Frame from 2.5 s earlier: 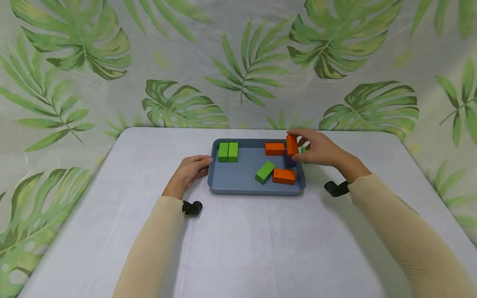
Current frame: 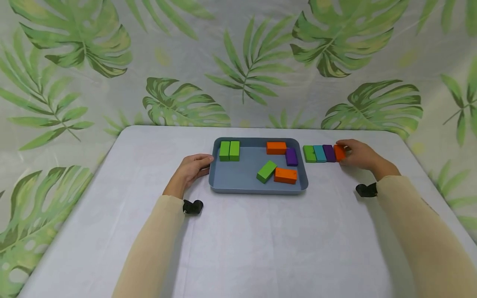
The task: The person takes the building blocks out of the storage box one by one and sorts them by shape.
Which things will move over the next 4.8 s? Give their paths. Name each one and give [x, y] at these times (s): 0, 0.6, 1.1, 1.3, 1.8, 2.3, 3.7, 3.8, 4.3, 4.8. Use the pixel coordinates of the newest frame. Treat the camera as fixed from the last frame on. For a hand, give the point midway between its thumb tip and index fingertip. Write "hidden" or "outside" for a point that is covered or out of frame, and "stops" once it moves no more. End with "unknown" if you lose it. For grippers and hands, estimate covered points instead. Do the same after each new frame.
purple block: [291, 156] [291, 156] [291, 156] [291, 156] [291, 156] [289, 156] [291, 151] [291, 150] stops
right hand: [339, 153] [338, 153] [328, 144] [312, 143] [292, 150] [289, 153] [292, 151] [292, 149] stops

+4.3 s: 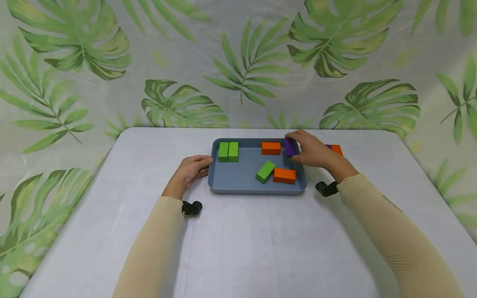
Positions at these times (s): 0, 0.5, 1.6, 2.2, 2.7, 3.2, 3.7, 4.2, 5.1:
purple block: [290, 147] [288, 147] [313, 136] [333, 131] [350, 136] [355, 144] [352, 149] [349, 152] [346, 153]
right hand: [291, 147] [290, 147] [314, 136] [332, 132] [349, 137] [355, 144] [352, 149] [350, 152] [346, 152]

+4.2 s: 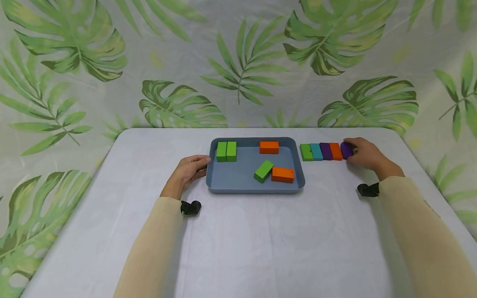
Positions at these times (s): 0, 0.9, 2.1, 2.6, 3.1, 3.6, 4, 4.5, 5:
right hand: [348, 150] [344, 150] [327, 134] [307, 138] [279, 155] [264, 166] stops

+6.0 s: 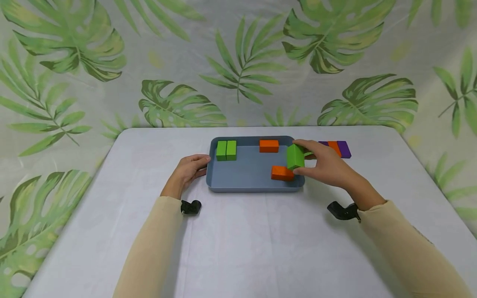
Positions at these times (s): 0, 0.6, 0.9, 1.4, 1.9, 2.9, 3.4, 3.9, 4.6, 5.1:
green rectangular block: [295, 157] [320, 163] [333, 167] [321, 171] [317, 170] [344, 170] [355, 169] [354, 167] stops
right hand: [296, 157] [319, 163] [332, 167] [322, 169] [317, 168] [343, 168] [354, 167] [353, 165] [352, 162] [355, 151]

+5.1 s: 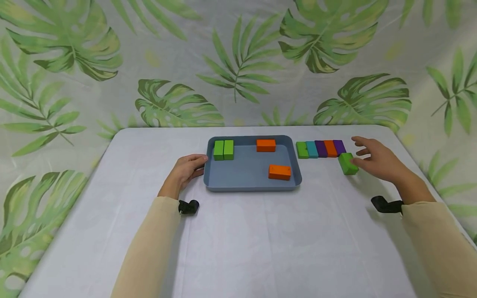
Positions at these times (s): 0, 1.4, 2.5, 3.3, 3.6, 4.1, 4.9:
green rectangular block: [229, 150] [229, 150] [229, 150] [226, 153] [226, 153] [227, 147] [279, 136]
right hand: [351, 150] [265, 138] [232, 146] [229, 152] [228, 152] [227, 147] [280, 136]

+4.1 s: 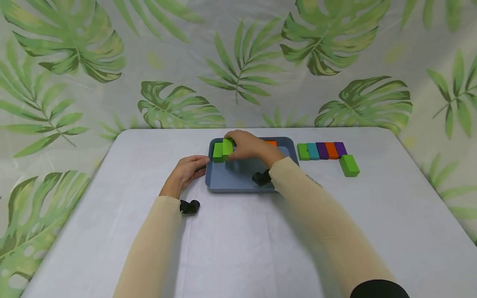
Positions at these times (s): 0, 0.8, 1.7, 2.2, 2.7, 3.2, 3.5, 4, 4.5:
green rectangular block: [228, 148] [280, 137] [335, 156] [336, 162] stops
right hand: [229, 148] [281, 137] [332, 155] [334, 161] stops

